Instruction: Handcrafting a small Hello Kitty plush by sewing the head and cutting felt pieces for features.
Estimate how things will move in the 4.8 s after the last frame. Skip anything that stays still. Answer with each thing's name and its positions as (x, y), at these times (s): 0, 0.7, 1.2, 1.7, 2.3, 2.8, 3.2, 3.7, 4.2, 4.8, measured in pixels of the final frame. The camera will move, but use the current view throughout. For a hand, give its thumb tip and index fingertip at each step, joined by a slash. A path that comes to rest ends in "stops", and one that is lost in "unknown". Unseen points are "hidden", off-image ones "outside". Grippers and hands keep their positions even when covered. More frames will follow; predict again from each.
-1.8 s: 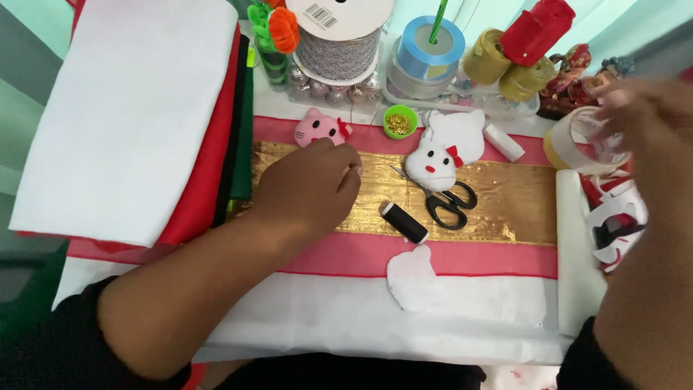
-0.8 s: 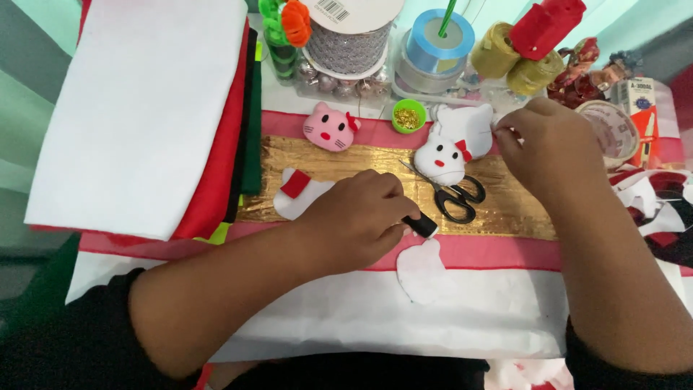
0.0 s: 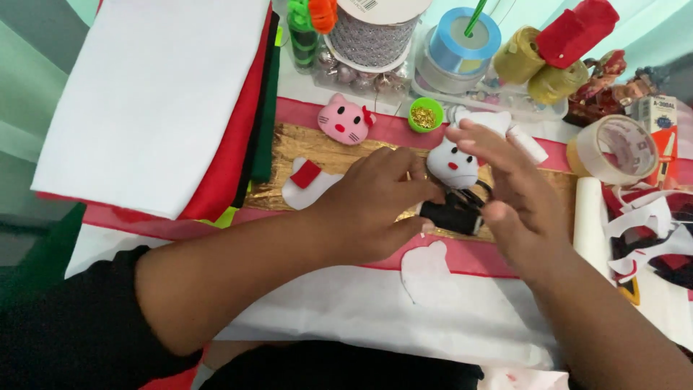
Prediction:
black thread spool: (449, 218) (420, 140) (398, 117) (435, 164) (424, 175) (433, 220) (432, 204) (453, 230) (456, 221) (445, 180)
left hand: (423, 223)/(440, 200) (419, 165)/(420, 154) (393, 133)/(388, 119) (426, 190)/(432, 163) (418, 191)/(423, 168) (421, 224)/(434, 204) (414, 210)/(428, 191) (432, 232)/(436, 209) (435, 224)/(437, 201) (429, 198)/(425, 174)
right hand: (497, 201)/(467, 148) (455, 185)/(433, 200) (476, 192)/(461, 196) (455, 219)/(445, 214) (470, 204)/(458, 204) (465, 206)/(453, 206) (460, 203)/(449, 200) (457, 201)/(447, 200) (453, 209)/(448, 201) (443, 216)/(431, 204)

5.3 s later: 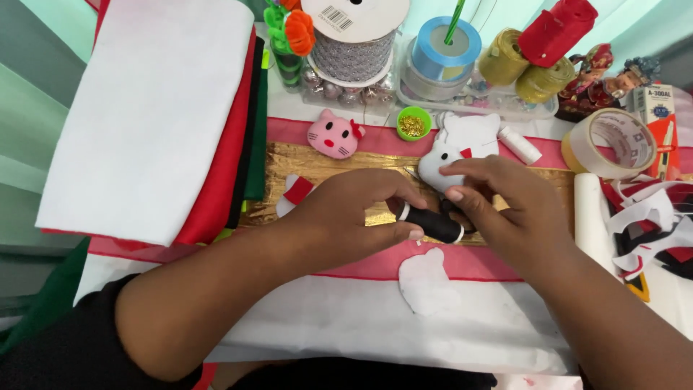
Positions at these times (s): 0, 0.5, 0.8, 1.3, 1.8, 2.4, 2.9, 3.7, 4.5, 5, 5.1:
black thread spool: (431, 223) (428, 214) (447, 204) (559, 131) (551, 141) (563, 148) (559, 155) (565, 150) (541, 147) (552, 149) (546, 148)
white thread spool: (520, 145) (520, 145) (520, 145) (520, 145) (520, 145) (544, 152) (531, 157) (523, 144) stops
left hand: (415, 233)/(422, 208) (413, 230)/(421, 207) (412, 234)/(437, 211) (409, 224)/(427, 203) (407, 216)/(424, 198) (404, 210)/(420, 197) (404, 211)/(421, 197) (406, 214)/(421, 201) stops
right hand: (455, 193)/(445, 179) (433, 226)/(427, 204) (460, 195)/(457, 186) (557, 131)/(561, 128) (523, 139)/(544, 137) (571, 173)/(565, 133) (535, 184)/(531, 130) (581, 180)/(562, 123) (547, 167)/(550, 133) (521, 168)/(544, 139) (521, 166)/(541, 136)

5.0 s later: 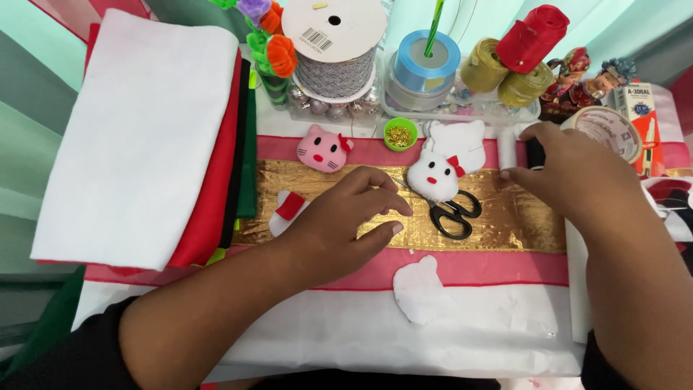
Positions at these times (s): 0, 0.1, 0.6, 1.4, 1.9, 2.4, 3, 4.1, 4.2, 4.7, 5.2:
black thread spool: (535, 152) (529, 150) (523, 147) stops
white Hello Kitty plush head: (434, 177) (434, 177) (434, 177) (426, 165) (422, 178) (411, 214) (407, 210) (471, 93) stops
left hand: (393, 227)/(409, 213) (393, 227)/(409, 214) (385, 217)/(402, 210) (383, 211)/(392, 207) (391, 210)/(389, 166) (403, 229)/(406, 197) (407, 232)/(407, 199) (392, 220)/(407, 207) (391, 220)/(406, 208) (364, 196)/(385, 190) (378, 232)/(401, 230)
right hand: (506, 171)/(528, 141) (506, 169)/(524, 139) (516, 166)/(520, 140) (441, 188)/(445, 187) (449, 192)/(445, 186) (437, 221)/(420, 202) (431, 222)/(424, 204) (504, 95)/(502, 109) (505, 96)/(500, 106) (544, 76)/(545, 83) (435, 181)/(456, 155)

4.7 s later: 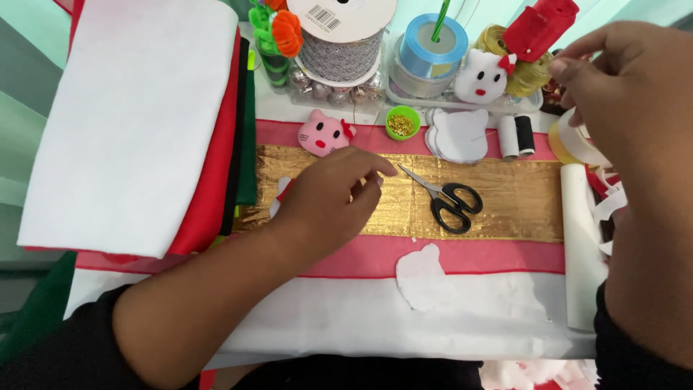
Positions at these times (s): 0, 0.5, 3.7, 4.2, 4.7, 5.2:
black-handled scissors: (446, 198) (446, 198) hidden hidden outside (457, 153)
black felt piece: hidden hidden hidden hidden (639, 166) (400, 187)
white and red felt scrap: hidden hidden hidden hidden (559, 171) (364, 234)
left hand: (371, 182)/(392, 176) (384, 219)/(406, 217) (389, 252)/(401, 243) (392, 255)/(404, 244) (415, 225)/(423, 192) (396, 180)/(406, 175)
right hand: (556, 62)/(555, 69) (438, 168)/(460, 143) unknown

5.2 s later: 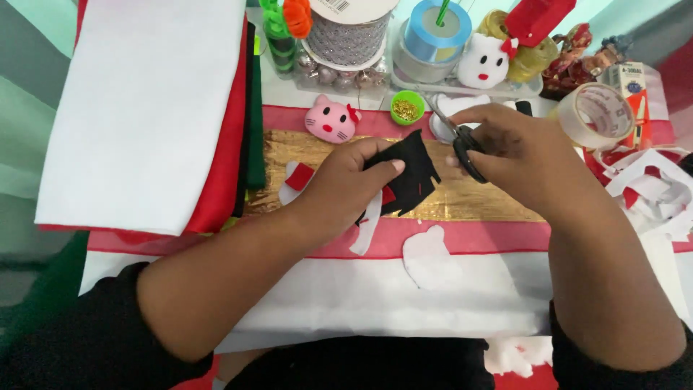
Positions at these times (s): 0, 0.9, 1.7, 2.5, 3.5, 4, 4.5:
black-handled scissors: (460, 139) (434, 201) (433, 194) stops
black felt piece: (405, 173) (395, 160) (389, 139) (393, 139) (411, 200) (415, 204) (406, 165)
white and red felt scrap: (369, 220) (372, 210) (379, 196) (377, 198) (353, 246) (358, 252) (381, 214)
left hand: (401, 166)/(410, 161) (388, 149)/(401, 145) (375, 134)/(388, 126) (377, 140)/(391, 125) (406, 196)/(421, 136) (408, 197)/(428, 153) (395, 157)/(407, 156)
right hand: (474, 161)/(452, 129) (418, 174)/(426, 156) (436, 147)/(437, 143) (441, 142)/(442, 143) (604, 89)/(616, 93) unknown

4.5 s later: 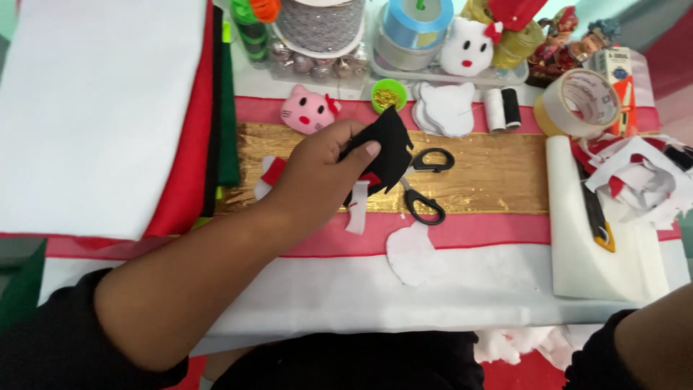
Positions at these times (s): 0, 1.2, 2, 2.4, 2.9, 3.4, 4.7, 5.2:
black-handled scissors: (417, 182) (417, 182) (476, 183) (451, 132) (415, 168) (465, 115) (423, 170) (428, 163)
black felt piece: (383, 152) (378, 155) (403, 178) (386, 188) (387, 208) (403, 141) (355, 109) (354, 106)
left hand: (371, 144)/(384, 142) (366, 133)/(372, 131) (404, 174)/(406, 142) (378, 181)/(393, 148) (400, 200)/(396, 160) (407, 169)/(357, 79) (379, 142)/(377, 64) (374, 139)/(373, 61)
right hand: (633, 126)/(648, 192) (633, 147)/(625, 141) (498, 207)/(467, 167) (416, 164)/(435, 113) (406, 199)/(409, 159) (432, 147)/(452, 111) (399, 203)/(409, 174) (403, 192)/(412, 165)

